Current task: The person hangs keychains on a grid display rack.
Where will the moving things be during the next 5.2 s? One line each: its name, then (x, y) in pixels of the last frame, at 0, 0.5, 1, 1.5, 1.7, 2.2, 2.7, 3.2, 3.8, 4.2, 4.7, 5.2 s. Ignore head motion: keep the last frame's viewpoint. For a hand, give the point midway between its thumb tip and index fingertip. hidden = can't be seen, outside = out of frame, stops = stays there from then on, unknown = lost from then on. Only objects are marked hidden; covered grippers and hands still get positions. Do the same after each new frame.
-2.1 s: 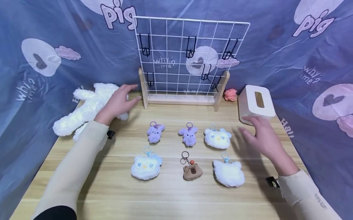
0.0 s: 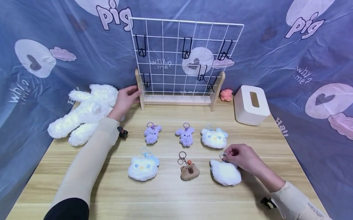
white plush cat keychain: (226, 173) (226, 173) (226, 173) (222, 160) (220, 152) (226, 145) (228, 130) (231, 119) (227, 114) (220, 112) (214, 108) (209, 106)
right hand: (229, 159) (231, 156) (234, 154) (235, 148) (235, 145) (238, 134) (242, 118) (245, 106) (240, 101) (233, 99) (226, 95) (221, 92)

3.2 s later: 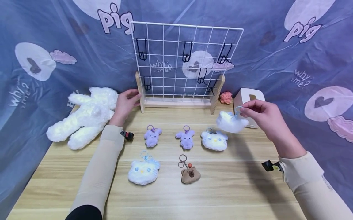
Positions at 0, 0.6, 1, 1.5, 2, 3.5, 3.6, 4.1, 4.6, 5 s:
white plush cat keychain: (232, 122) (227, 117) (221, 115) (214, 111) (210, 109) stops
right hand: (245, 109) (240, 104) (233, 102) (226, 98) (221, 95) (218, 92) (218, 91) (218, 91) (220, 92) (223, 94)

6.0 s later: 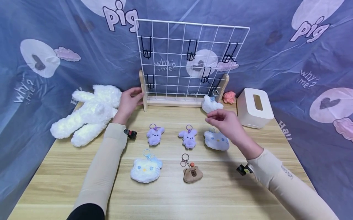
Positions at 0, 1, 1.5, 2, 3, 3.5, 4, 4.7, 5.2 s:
brown plush bear keychain: (193, 174) (193, 174) (193, 174) (193, 175) (193, 175) (193, 175) (191, 170) (189, 159) (190, 151)
right hand: (210, 119) (190, 152) (188, 157) (188, 159) (189, 160) (190, 159) (192, 154) (194, 147) (197, 142)

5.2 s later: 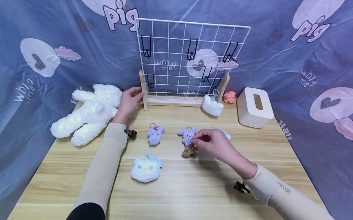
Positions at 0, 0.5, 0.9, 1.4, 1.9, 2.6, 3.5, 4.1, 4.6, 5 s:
brown plush bear keychain: (190, 151) (192, 144) (195, 135) (200, 125) (202, 115) (210, 101) (206, 96) (204, 95) (202, 93) (201, 92)
right hand: (197, 142) (199, 136) (204, 127) (210, 114) (214, 101) (219, 87) (216, 83) (215, 82) (214, 80) (213, 79)

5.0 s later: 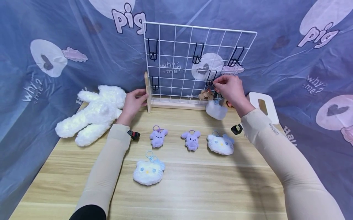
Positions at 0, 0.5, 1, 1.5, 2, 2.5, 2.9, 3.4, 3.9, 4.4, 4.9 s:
right hand: (218, 83) (218, 82) (220, 84) (220, 91) (204, 105) (184, 121) (172, 131) (157, 140) (147, 150) (148, 153) (151, 155)

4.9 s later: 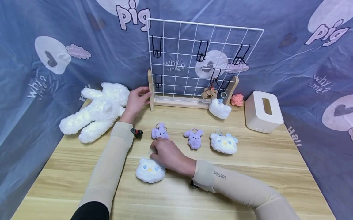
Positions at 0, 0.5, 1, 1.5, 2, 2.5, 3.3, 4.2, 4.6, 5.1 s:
white plush cat keychain with blue bow: (151, 170) (150, 170) (151, 170) (151, 170) (151, 170) (150, 167) (150, 161) (151, 150) (151, 146) (153, 138)
right hand: (154, 153) (155, 155) (155, 154) (154, 156) (152, 152) (150, 150) (149, 146) (150, 140) (151, 135) (152, 124)

